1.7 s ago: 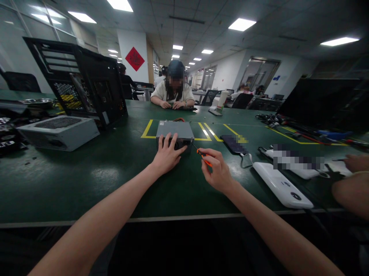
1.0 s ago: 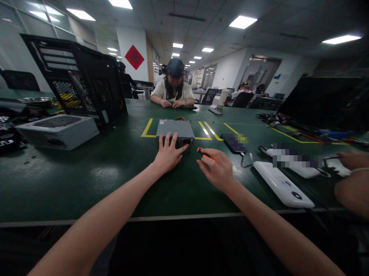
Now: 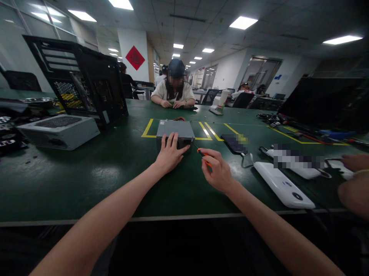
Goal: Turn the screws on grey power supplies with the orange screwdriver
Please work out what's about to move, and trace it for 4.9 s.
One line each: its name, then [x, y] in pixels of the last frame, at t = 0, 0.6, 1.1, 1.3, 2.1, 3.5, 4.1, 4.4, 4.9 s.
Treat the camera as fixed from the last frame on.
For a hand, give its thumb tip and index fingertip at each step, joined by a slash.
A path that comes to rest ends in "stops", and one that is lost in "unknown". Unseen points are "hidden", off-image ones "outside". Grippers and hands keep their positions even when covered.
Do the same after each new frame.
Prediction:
right hand: [203, 163]/[200, 159] [203, 162]/[201, 158] [203, 164]/[199, 161] [203, 164]/[199, 161] [204, 162]/[203, 157] [204, 157]/[202, 152] [204, 156]/[205, 152] [203, 157]/[202, 153] [205, 154]/[203, 151]

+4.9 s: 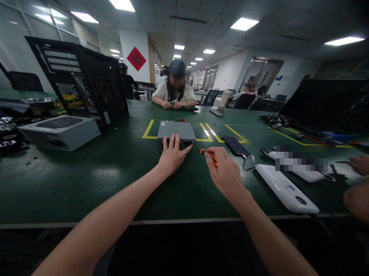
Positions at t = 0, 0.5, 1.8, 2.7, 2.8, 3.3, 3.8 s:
orange and black screwdriver: [206, 153] [207, 154] [205, 157] [198, 156] [197, 156] [198, 158] [206, 145]
left hand: [184, 154]/[193, 144] [184, 154]/[193, 144] [184, 154]/[192, 144] [182, 154]/[185, 146] [182, 153]/[185, 146] stops
right hand: [207, 157]/[205, 153] [207, 158]/[206, 152] [207, 164]/[204, 161] [202, 163]/[195, 157] [201, 164]/[194, 158] [202, 167]/[194, 162] [217, 148]/[215, 146]

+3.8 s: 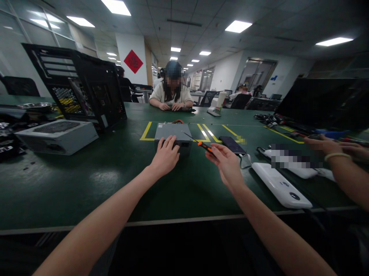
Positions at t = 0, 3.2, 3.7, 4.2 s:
grey power supply with coloured cables: [174, 135] hidden hidden [153, 183]
orange and black screwdriver: [202, 145] hidden hidden [206, 181]

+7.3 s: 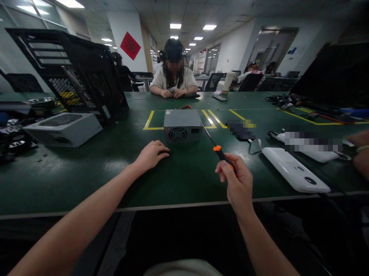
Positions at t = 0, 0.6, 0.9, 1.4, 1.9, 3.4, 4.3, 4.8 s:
orange and black screwdriver: [219, 152] [211, 180] [207, 185] [205, 186] [194, 191] [186, 191] [200, 155] [199, 165]
left hand: [169, 154]/[170, 152] [177, 148]/[176, 148] [176, 152]/[176, 145] [176, 155]/[180, 145] [176, 155]/[177, 150] [177, 151]/[176, 154] [179, 134]/[184, 131] [182, 129]/[188, 133]
right hand: [222, 161]/[221, 157] [217, 193]/[218, 183] [214, 200]/[214, 189] [213, 205]/[210, 192] [199, 205]/[195, 195] [189, 197]/[185, 195] [202, 157]/[200, 157] [202, 168]/[198, 169]

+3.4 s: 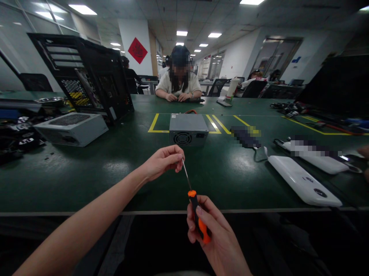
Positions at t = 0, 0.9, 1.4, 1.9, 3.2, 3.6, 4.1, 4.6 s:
orange and black screwdriver: [193, 198] [207, 161] [206, 171] [202, 177] [206, 166] [205, 159] stops
left hand: [184, 156]/[183, 159] [186, 139]/[190, 136] [189, 134]/[194, 138] [192, 136]/[193, 141] [190, 137]/[194, 138] [184, 139]/[189, 129] stops
right hand: [196, 204]/[192, 201] [208, 163]/[206, 163] [209, 174]/[205, 175] [205, 182]/[202, 183] [207, 167]/[204, 167] [206, 160]/[204, 160] stops

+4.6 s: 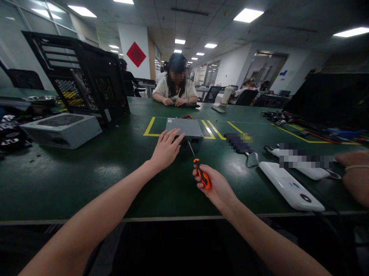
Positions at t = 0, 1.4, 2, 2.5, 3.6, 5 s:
orange and black screwdriver: [198, 165] [200, 174] [204, 165] [201, 161] [203, 153] [200, 157]
left hand: [180, 146]/[185, 135] [183, 148]/[186, 150] [181, 145]/[186, 136] stops
right hand: [199, 166]/[197, 166] [204, 175]/[198, 177] [206, 166]/[202, 166] [203, 162]/[200, 163] [203, 159]/[202, 151] [199, 166]/[192, 165]

